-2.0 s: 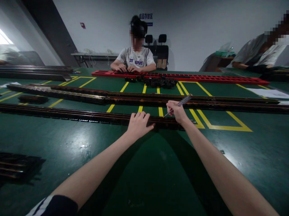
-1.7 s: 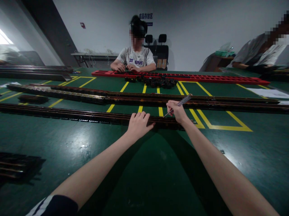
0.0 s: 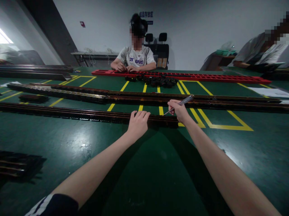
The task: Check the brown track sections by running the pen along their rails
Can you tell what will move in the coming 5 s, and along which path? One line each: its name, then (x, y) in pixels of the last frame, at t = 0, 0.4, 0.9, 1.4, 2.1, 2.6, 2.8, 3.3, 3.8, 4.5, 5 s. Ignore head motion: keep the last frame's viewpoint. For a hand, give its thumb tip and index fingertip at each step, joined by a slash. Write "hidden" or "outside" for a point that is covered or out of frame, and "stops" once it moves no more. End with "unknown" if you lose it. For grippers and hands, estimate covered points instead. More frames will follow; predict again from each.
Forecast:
left hand: (145, 118)/(150, 114) (145, 118)/(150, 114) (144, 119)/(151, 114) (153, 121)/(151, 114) (149, 119)/(151, 114) (148, 119)/(151, 114) (147, 119)/(151, 115) (148, 119)/(151, 115) (149, 119)/(152, 114) (152, 120)/(152, 115) (152, 120)/(152, 115)
right hand: (167, 103)/(171, 110) (167, 102)/(172, 109) (164, 103)/(170, 109) (164, 102)/(170, 110) (165, 102)/(170, 109) (168, 103)/(172, 110) (170, 103)/(173, 110) (170, 102)/(174, 110) (171, 102)/(175, 110) stops

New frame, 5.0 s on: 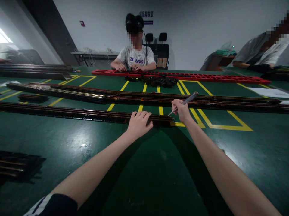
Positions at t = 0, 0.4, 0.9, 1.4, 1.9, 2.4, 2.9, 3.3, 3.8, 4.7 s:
translucent pen: (183, 104) (183, 103) (183, 102) (182, 102) (183, 102) (183, 102) (183, 102) (184, 102) (187, 102) (192, 101)
right hand: (171, 102)/(177, 108) (170, 102)/(177, 109) (169, 99)/(175, 108) (169, 100)/(174, 107) (170, 99)/(173, 108) (169, 98)/(173, 108) (170, 99)/(173, 109) (171, 98)/(174, 108) (174, 97)/(178, 107) (183, 94)/(184, 106)

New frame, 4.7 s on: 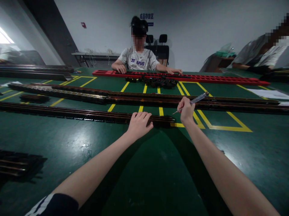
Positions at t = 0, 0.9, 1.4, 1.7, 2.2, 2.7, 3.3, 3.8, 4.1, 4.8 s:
translucent pen: (192, 102) (160, 118) (158, 127) stops
long brown track section: (88, 115) (69, 114) (72, 115) (75, 116) (77, 116) (75, 116) (79, 115) stops
left hand: (152, 121)/(152, 115) (151, 122)/(150, 116) (138, 117)/(137, 114) (130, 118)/(125, 111) stops
right hand: (183, 95)/(184, 107) (154, 110)/(155, 114) (151, 122)/(153, 117) (151, 123)/(154, 120) (151, 122)/(153, 120) (151, 121)/(153, 121) (153, 121)/(153, 119) stops

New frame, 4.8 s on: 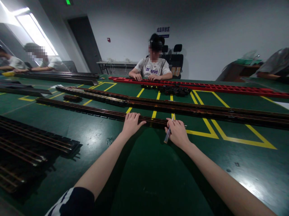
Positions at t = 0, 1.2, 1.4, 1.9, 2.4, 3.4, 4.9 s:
translucent pen: (169, 131) (169, 131) (169, 131) (169, 131) (170, 129) (163, 145) (97, 140)
long brown track section: (106, 113) (106, 113) (106, 113) (106, 112) (104, 113) (75, 126) (12, 124)
left hand: (146, 121)/(140, 115) (145, 121)/(141, 115) (145, 121)/(140, 115) (145, 121)/(141, 115) (145, 121)/(140, 115) (131, 132)/(125, 125) (64, 123)/(68, 123)
right hand: (166, 126)/(166, 123) (165, 126)/(165, 122) (166, 127)/(165, 122) (166, 126)/(165, 123) (166, 126)/(166, 124) (158, 142)/(160, 143) (93, 139)/(93, 137)

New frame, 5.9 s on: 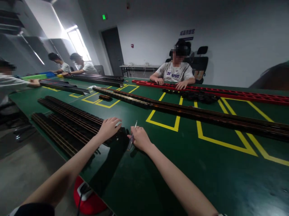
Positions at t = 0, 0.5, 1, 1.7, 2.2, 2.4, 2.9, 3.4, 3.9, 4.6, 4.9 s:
translucent pen: (132, 138) (222, 139) (235, 134) (238, 136) (252, 152) (258, 153) (219, 142) (208, 142) (208, 141) (210, 139) (216, 140)
long brown track section: (81, 115) (106, 122) stops
long brown track section: (228, 123) (228, 123) (228, 123) (282, 138) outside outside (279, 158) (262, 151) (261, 152) (262, 152) (265, 151)
left hand: (121, 124)/(122, 122) (176, 132)/(176, 131) (188, 120)/(188, 110) (185, 122)/(185, 114) (180, 130)/(183, 122) (180, 132)/(183, 125) (179, 130)/(181, 123) (177, 131)/(179, 123) (178, 131)/(180, 123) (143, 113)/(142, 111) (150, 115)/(152, 116)
right hand: (128, 135)/(130, 132) (218, 135)/(216, 132) (232, 132)/(236, 128) (240, 139)/(241, 130) (251, 148)/(251, 149) (256, 148)/(259, 150) (215, 136)/(215, 136) (204, 136)/(204, 135) (203, 134)/(205, 135) (210, 140)/(207, 134) (217, 141)/(215, 138)

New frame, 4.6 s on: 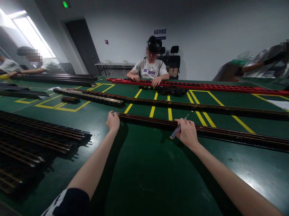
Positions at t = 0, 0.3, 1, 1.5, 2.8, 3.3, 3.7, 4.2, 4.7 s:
translucent pen: (178, 128) (183, 128) (183, 129) (146, 111) (142, 116) stops
long brown track section: (209, 133) (212, 132) (201, 131) (191, 129) stops
left hand: (115, 113)/(114, 110) (123, 113)/(126, 115) (126, 114)/(129, 117) stops
right hand: (179, 129)/(175, 124) (183, 129)/(181, 127) (175, 121)/(172, 121) (134, 109)/(134, 114) (132, 114)/(133, 119) (131, 117)/(132, 120) (133, 115)/(133, 120) stops

